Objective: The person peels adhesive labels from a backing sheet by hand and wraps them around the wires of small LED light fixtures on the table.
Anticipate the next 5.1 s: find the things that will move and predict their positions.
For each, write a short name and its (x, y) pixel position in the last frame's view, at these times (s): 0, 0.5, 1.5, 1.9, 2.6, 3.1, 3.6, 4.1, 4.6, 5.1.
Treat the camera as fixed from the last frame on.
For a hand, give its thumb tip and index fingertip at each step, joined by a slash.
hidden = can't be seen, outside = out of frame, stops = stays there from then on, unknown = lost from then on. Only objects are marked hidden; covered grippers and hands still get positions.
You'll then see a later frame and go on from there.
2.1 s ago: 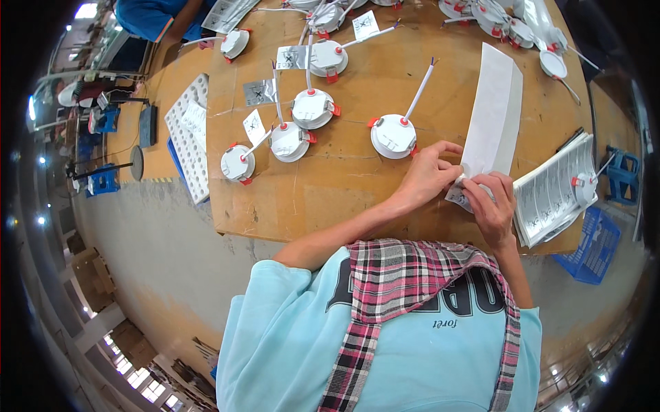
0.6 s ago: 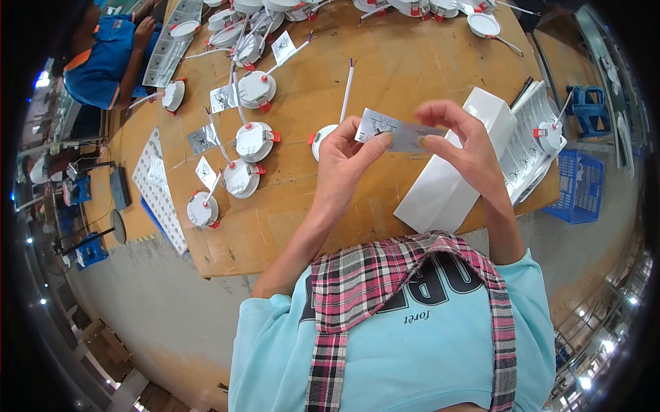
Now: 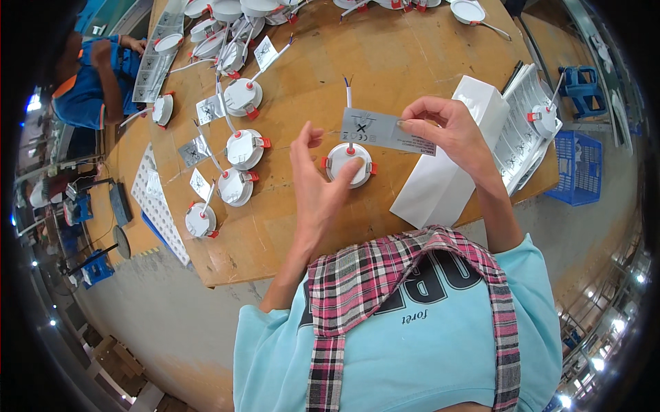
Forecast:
white round LED downlight with cable: (349, 165) (349, 165) (349, 165) (349, 165) (350, 162) (351, 153) (353, 157) (355, 173) (362, 164) (365, 160)
silver printed adhesive label: (389, 132) (362, 133) (353, 116) (354, 114) (352, 114) (366, 103) (362, 114) (351, 141) (362, 124) (363, 116)
left hand: (357, 160)/(314, 127) (349, 129)/(345, 126) (340, 111)/(340, 109) (339, 111)/(341, 109) (342, 110)/(346, 107) (340, 125)/(332, 111) (344, 136)/(344, 122) (378, 121)/(397, 101) (368, 109)/(371, 108) (352, 109)/(355, 108)
right hand: (407, 123)/(405, 123) (380, 127)/(378, 116) (368, 108)/(369, 93) (369, 107)/(370, 92) (354, 105)/(361, 101) (370, 95)/(378, 93) (368, 108)/(378, 100) (367, 136)/(377, 125) (381, 126)/(391, 115) (382, 112)/(386, 107)

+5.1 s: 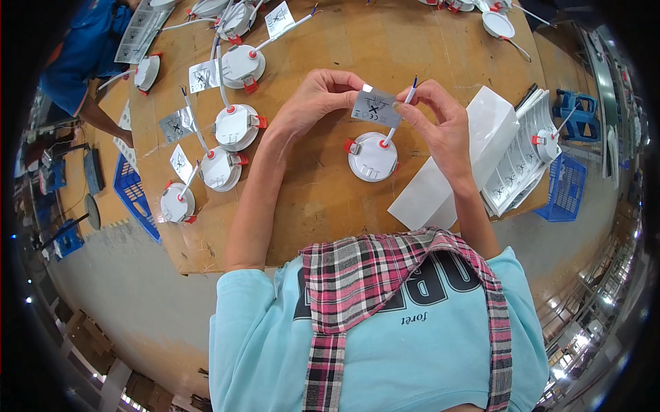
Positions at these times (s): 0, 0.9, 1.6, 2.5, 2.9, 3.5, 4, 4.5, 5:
white round LED downlight with cable: (372, 157) (375, 156) (376, 158) (377, 159) (384, 157) (385, 152) (390, 152) stops
silver printed adhesive label: (376, 108) (381, 104) (383, 104) (380, 104) (380, 104) (382, 104) (384, 105) (389, 104) (391, 106)
right hand: (399, 109)/(403, 104) (405, 100)/(405, 95) (407, 100)/(407, 96) (403, 100)/(404, 99) (401, 104)/(403, 95) (402, 106)/(406, 93) (407, 103)/(404, 97) (411, 95)/(406, 83) (416, 93)/(411, 90)

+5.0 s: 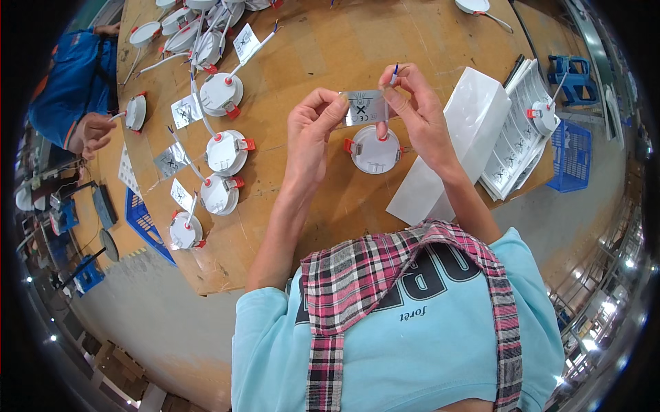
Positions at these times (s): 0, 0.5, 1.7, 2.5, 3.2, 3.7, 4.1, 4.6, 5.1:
white round LED downlight with cable: (375, 149) (374, 160) (383, 157) (381, 153) (384, 162) (382, 158) (381, 157) (377, 155) (364, 162)
silver printed adhesive label: (365, 107) (366, 108) (365, 109) (358, 101) (349, 132) (351, 128) stops
left hand: (342, 97)/(344, 105) (345, 101)/(346, 105) (354, 107)/(349, 111) (336, 97)/(335, 96) (364, 117)/(353, 117) (360, 117)/(351, 117) stops
right hand: (387, 89)/(383, 86) (387, 92)/(383, 87) (384, 83)/(377, 90) (379, 104)/(374, 85) (365, 130)/(363, 96) (370, 128)/(372, 129) (370, 124)/(372, 125) (371, 118)/(369, 128) (368, 139)/(366, 142)

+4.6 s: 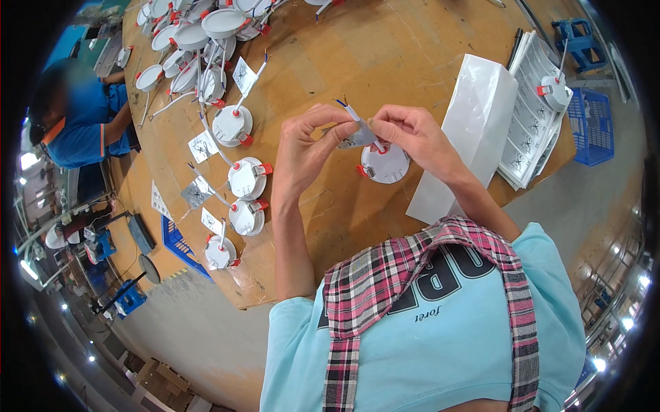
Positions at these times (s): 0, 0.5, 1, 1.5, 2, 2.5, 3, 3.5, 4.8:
white round LED downlight with cable: (385, 162) (374, 170) (384, 169) (371, 149) (396, 143) (385, 156) (383, 163) (373, 166) (397, 156)
silver printed adhesive label: (356, 136) (356, 135) (354, 132) (375, 85) (375, 86) (386, 86) (418, 111) (418, 117) (387, 104)
left hand: (356, 127)/(353, 126) (359, 127)/(357, 124) (355, 118)/(346, 99) (373, 119)/(365, 99) (396, 124)/(392, 116) (389, 123)/(393, 127) (391, 133)/(400, 141) (379, 134)/(391, 144) (398, 139)/(396, 130)
right hand: (372, 128)/(374, 137) (374, 147)/(374, 150) (377, 140)/(372, 115) (391, 108)/(394, 95) (401, 97)/(407, 91) (423, 71)/(412, 63) (408, 86)/(405, 94) (412, 92)/(406, 96) (412, 104)/(407, 93)

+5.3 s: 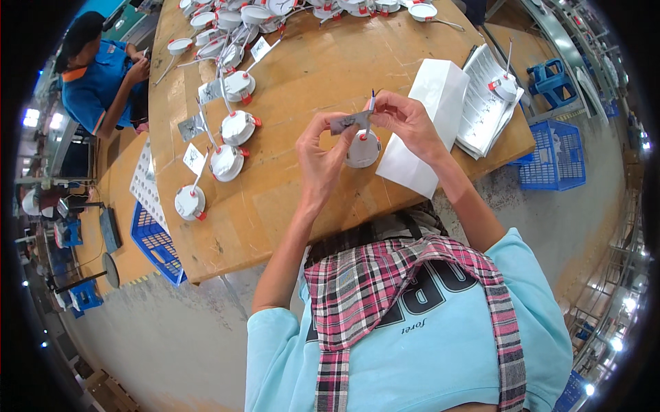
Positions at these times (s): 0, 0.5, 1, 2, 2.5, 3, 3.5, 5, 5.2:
white round LED downlight with cable: (361, 148) (351, 167) (354, 158) (356, 162) (357, 162) (367, 151) (352, 161) (361, 162) (347, 152)
silver printed adhesive label: (349, 123) (352, 150) (346, 153) (354, 159) (358, 158) (348, 124) (350, 123) (365, 123) (359, 129)
left hand: (356, 132)/(346, 120) (351, 157)/(347, 145) (327, 149)/(345, 141) (337, 150)/(352, 145) (341, 151)/(357, 147) (363, 149)/(344, 121) (362, 146)/(338, 107) (388, 154)/(388, 138) (376, 157)/(374, 148)
right hand: (371, 119)/(366, 112) (386, 145)/(375, 127) (369, 139)/(354, 132) (369, 142)/(359, 140) (373, 143)/(360, 142) (372, 122)/(367, 117) (390, 115)/(377, 123) (388, 140)/(384, 147) (384, 146)/(377, 153)

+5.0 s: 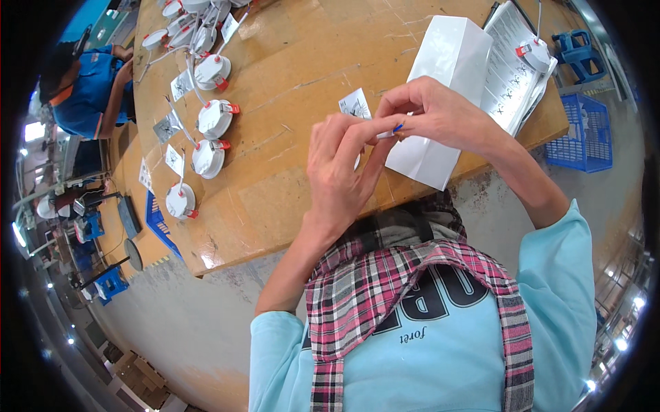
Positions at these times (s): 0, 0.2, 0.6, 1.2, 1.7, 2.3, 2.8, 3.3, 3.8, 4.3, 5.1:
white round LED downlight with cable: (351, 157) (331, 146) (338, 122) (335, 119) (330, 115) (320, 123) (320, 123) (320, 123) (332, 118) (332, 115) (342, 120)
silver printed adhesive label: (355, 105) (346, 114) (358, 118) (340, 127) (331, 120) (349, 132) (353, 131) (352, 131) (356, 130) (358, 128) (354, 134)
left hand: (388, 144)/(385, 124) (371, 149)/(365, 139) (348, 161)/(335, 164) (331, 155)/(316, 158) (327, 158)/(312, 164) (350, 172)/(338, 173) (360, 174)/(352, 172) (361, 173)/(351, 173) (353, 173)/(341, 173) (358, 170)/(352, 170) (345, 173)/(335, 172)
right hand: (385, 127)/(382, 135) (379, 135)/(373, 143) (358, 146)/(356, 139) (351, 130)/(353, 123) (347, 116)/(343, 104) (352, 160)/(345, 154) (355, 158)/(350, 151) (358, 161)/(350, 155) (356, 162)/(346, 152) (360, 159)/(350, 150) (356, 162)/(345, 155)

